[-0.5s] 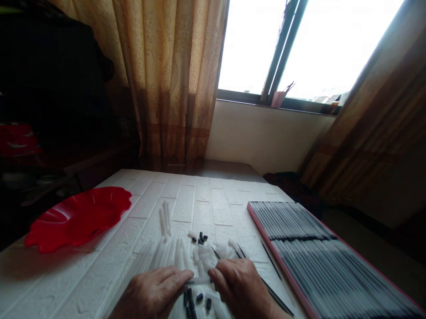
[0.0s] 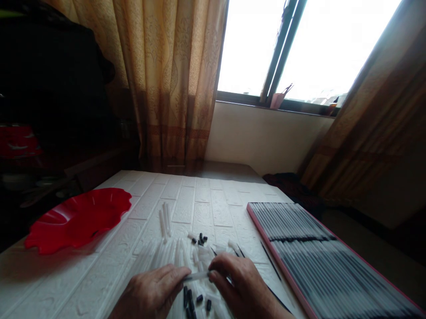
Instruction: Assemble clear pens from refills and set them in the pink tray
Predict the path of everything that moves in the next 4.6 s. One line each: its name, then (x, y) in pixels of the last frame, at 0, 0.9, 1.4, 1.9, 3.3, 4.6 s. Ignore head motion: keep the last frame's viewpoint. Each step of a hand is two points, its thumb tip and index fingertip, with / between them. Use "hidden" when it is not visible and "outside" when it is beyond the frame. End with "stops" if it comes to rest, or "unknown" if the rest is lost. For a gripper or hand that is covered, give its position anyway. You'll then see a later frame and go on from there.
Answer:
clear pen with black refill: (190, 277) (192, 279) (191, 278) (192, 277) (191, 254) (180, 277)
left hand: (182, 287)/(193, 274) (181, 291)/(194, 277) (183, 288)/(195, 277) (183, 290)/(194, 277) (175, 262)/(175, 249) (183, 283)/(186, 298)
right hand: (212, 273)/(212, 283) (211, 268)/(217, 291) (212, 270)/(216, 289) (213, 273)/(214, 283) (221, 250)/(222, 275) (210, 311)/(204, 300)

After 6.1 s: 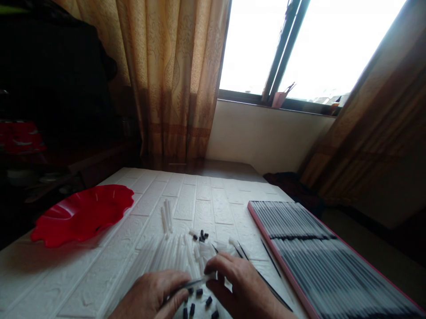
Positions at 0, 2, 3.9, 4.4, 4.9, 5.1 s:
clear pen with black refill: (189, 284) (194, 282) (311, 274) (312, 276) hidden hidden
left hand: (191, 292)/(196, 303) (193, 291)/(204, 291) unknown
right hand: (212, 285)/(204, 283) (210, 272)/(207, 275) (301, 260)/(294, 253) (305, 265)/(295, 253) (307, 254)/(297, 246) (292, 243)/(282, 234)

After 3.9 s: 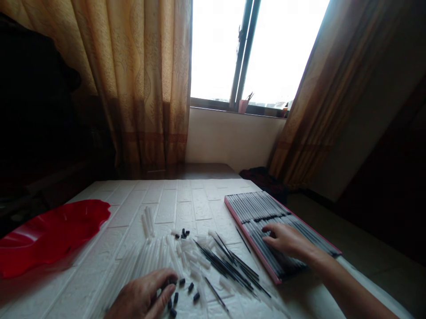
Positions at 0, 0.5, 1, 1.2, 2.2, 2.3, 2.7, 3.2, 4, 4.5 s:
right hand: (265, 236)/(261, 232) (268, 239)/(262, 231) (267, 229)/(261, 225) (254, 222)/(248, 218) (155, 311)/(166, 303) (152, 309)/(166, 305) (156, 305)/(171, 292) (181, 281)/(182, 291) (177, 283)/(172, 289) (189, 277)/(178, 281)

